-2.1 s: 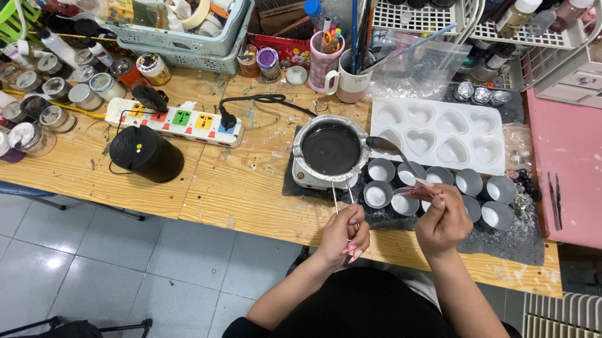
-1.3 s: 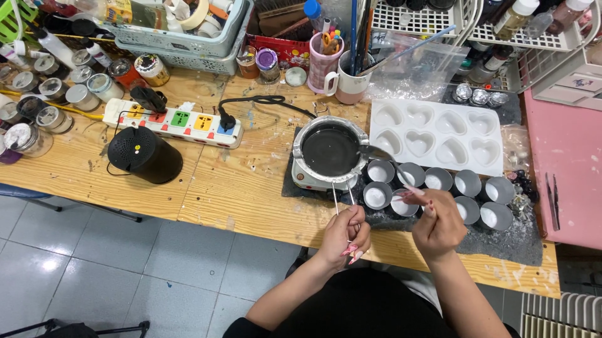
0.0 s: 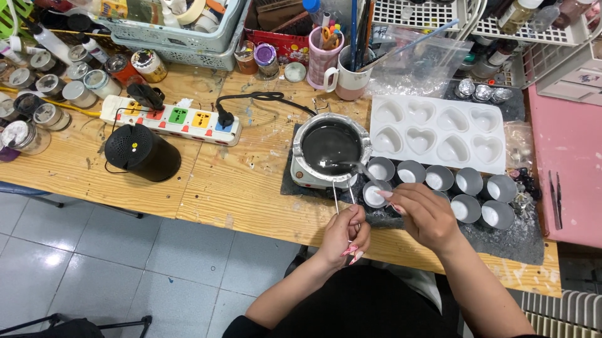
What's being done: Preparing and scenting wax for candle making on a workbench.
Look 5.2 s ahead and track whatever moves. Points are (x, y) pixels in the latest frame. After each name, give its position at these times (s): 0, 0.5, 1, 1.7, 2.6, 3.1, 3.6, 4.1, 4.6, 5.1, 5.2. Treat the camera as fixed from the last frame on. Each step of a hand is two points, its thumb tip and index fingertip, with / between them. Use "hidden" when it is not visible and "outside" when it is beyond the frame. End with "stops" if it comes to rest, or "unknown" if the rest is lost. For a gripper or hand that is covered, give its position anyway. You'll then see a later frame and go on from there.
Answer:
metal spoon: (362, 171) (396, 162) (376, 175) (369, 162) (362, 143) (378, 145) (379, 187) (384, 192) (381, 185) (370, 178) (380, 173)
left hand: (351, 204)/(354, 225) (351, 205)/(354, 225) (354, 204)/(358, 225) (352, 204)/(357, 225) (350, 208)/(352, 228) (347, 208)/(348, 228) (329, 209)/(324, 229) (317, 206)/(307, 225) (316, 206)/(304, 225) (318, 207)/(311, 226) (319, 207)/(311, 227)
right hand: (395, 198)/(391, 192) (432, 191)/(428, 187) (403, 213)/(403, 212) (414, 175)/(402, 173) (388, 160)/(385, 152) (416, 163)/(412, 158) (439, 194)/(426, 190) (441, 193)/(433, 193) (440, 185)/(431, 181) (421, 178)/(412, 174) (431, 175)/(420, 171)

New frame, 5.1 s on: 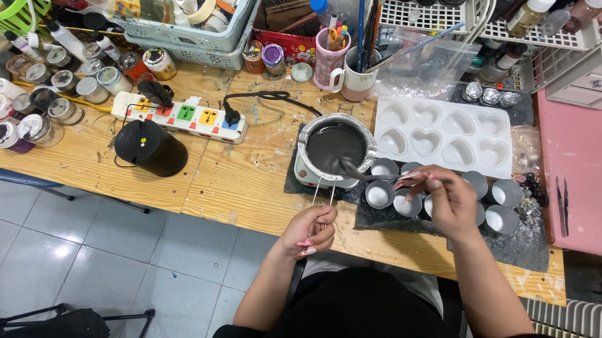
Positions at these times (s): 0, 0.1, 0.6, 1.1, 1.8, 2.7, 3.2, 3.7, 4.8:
metal spoon: (378, 177) (389, 172) (391, 162) (404, 152) (391, 154) (400, 124) (400, 127) (401, 137) (397, 125)
left hand: (325, 205)/(318, 223) (326, 205)/(318, 224) (328, 205)/(320, 224) (324, 204)/(317, 224) (322, 204)/(312, 224) (307, 202)/(293, 218) stops
right hand: (430, 179)/(421, 175) (440, 176)/(429, 172) (431, 164)/(421, 159) (451, 151)/(441, 148) (432, 147)/(424, 145) (450, 119)/(434, 123) (455, 128)/(437, 132) (460, 147)/(444, 146) (447, 129)/(431, 130)

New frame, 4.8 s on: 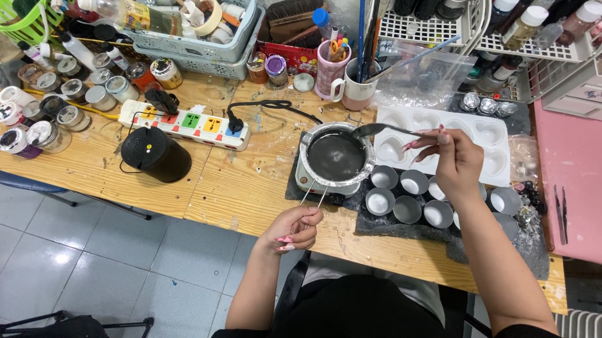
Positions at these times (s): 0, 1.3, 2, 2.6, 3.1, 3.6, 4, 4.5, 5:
metal spoon: (395, 130) (407, 134) (400, 161) (360, 146) (346, 138) (362, 148) (373, 109) (382, 128) (392, 126)
left hand: (312, 206)/(299, 223) (313, 206)/(300, 222) (315, 206)/(303, 223) (315, 207)/(306, 225) (323, 209)/(314, 228) (317, 208)/(304, 226) (293, 191)/(282, 211) stops
right hand: (443, 133)/(428, 134) (461, 149)/(445, 146) (453, 177)/(438, 173) (392, 163)/(382, 155) (357, 143)/(350, 133) (389, 143)/(385, 140) (416, 92)/(406, 100) (432, 111)/(421, 117) (444, 118)/(431, 123)

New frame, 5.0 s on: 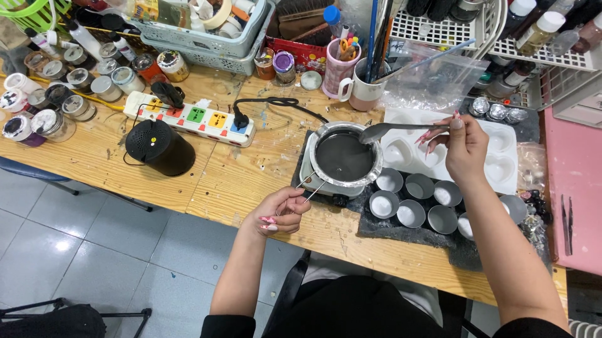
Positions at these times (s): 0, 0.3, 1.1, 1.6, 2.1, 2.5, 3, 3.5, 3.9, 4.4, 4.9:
metal spoon: (402, 127) (392, 148) (371, 152) (369, 150) (375, 157) (383, 159) stops
left hand: (300, 188)/(286, 207) (304, 192)/(290, 211) (306, 195)/(295, 216) (325, 203)/(320, 228) (342, 213)/(348, 232) (336, 256)/(343, 239) (349, 199)/(335, 207) (348, 199)/(343, 212) (359, 203)/(340, 205) (346, 196)/(342, 215) (323, 213)/(332, 221)
right hand: (457, 121)/(442, 125) (447, 152)/(434, 153) (402, 157)/(394, 150) (389, 135)/(377, 145) (396, 156)/(393, 141) (450, 208)/(455, 200) (351, 226)/(353, 211) (350, 224)/(356, 208) (352, 226)/(356, 216) (355, 227)/(356, 219) (405, 167)/(418, 141)

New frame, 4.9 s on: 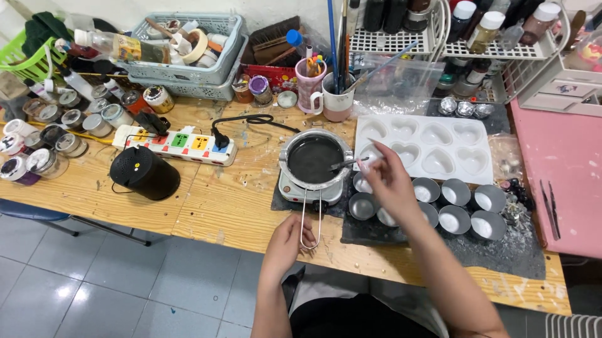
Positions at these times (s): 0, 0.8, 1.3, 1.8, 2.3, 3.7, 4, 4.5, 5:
metal spoon: (347, 163) (340, 155) (348, 157) (358, 154) (352, 168) (348, 168) (343, 167) (336, 170) (335, 166)
left hand: (300, 219)/(310, 226) (313, 212)/(329, 225) (312, 211)/(326, 225) (314, 210)/(328, 223) (314, 211)/(327, 223) (315, 217)/(335, 221) (311, 222)/(317, 214) (332, 209)/(324, 197) (347, 181)/(340, 192)
right hand: (366, 166)/(376, 142) (373, 180)/(363, 171) (384, 185)/(373, 176) (398, 174)/(391, 168) (390, 206)/(376, 196) (388, 203)/(374, 195) (380, 201)/(365, 194) (374, 207)/(358, 201) (368, 209)/(353, 203)

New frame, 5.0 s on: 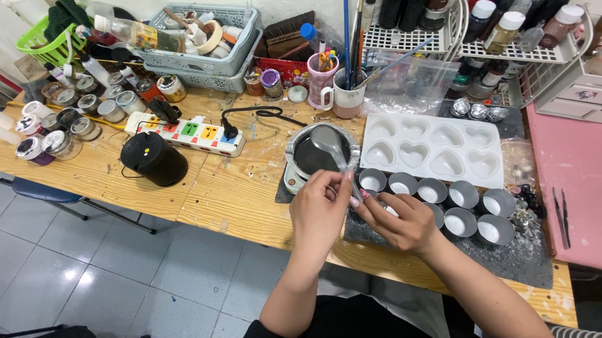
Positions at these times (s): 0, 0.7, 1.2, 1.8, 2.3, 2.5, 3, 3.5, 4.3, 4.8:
metal spoon: (340, 161) (328, 161) (325, 164) (335, 159) (320, 159) (319, 159) (318, 159) (313, 148) (313, 152) (317, 150)
black tweezers: (561, 218) (561, 218) (579, 207) (351, 167) (330, 166) (329, 165) (344, 141) (328, 165) (327, 156) (335, 155)
left hand: (352, 176)/(344, 187) (335, 179)/(332, 189) (325, 184)/(324, 192) (327, 181)/(332, 198) (316, 177)/(321, 195) (314, 177)/(319, 195) (312, 180)/(318, 196) (309, 172)/(317, 192) stops
right hand: (371, 206)/(356, 200) (574, 213)/outside (578, 218)/(595, 223) (377, 186)/(367, 167) (357, 181)/(341, 164) (354, 176)/(341, 160) (363, 156)/(343, 145) (353, 176)/(340, 159) (350, 166)/(338, 152) (358, 164)/(347, 150)

